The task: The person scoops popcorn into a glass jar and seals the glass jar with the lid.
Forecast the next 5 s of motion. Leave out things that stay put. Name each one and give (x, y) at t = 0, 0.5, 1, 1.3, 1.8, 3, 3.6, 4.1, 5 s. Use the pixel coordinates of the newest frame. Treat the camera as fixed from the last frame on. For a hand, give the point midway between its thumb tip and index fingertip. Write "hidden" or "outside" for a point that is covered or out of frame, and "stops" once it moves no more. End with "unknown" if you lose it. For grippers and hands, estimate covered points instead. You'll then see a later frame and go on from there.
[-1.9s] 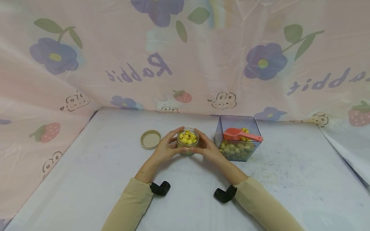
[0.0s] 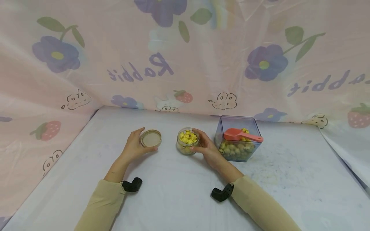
round beige jar lid: (151, 139) (151, 139) (150, 139) (151, 139) (159, 136) (166, 133) (167, 131) (173, 128) (182, 131)
left hand: (151, 138) (149, 139) (150, 140) (151, 139) (158, 137) (168, 134) (168, 133) (176, 129) (184, 131)

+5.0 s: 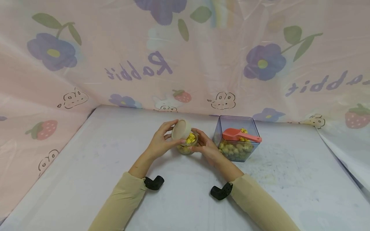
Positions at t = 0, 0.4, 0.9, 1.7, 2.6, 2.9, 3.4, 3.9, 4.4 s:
round beige jar lid: (180, 131) (184, 132) (185, 133) (186, 134) stops
left hand: (183, 131) (183, 133) (184, 134) (186, 134) (186, 136) (185, 135) (184, 137) (186, 139) (186, 140)

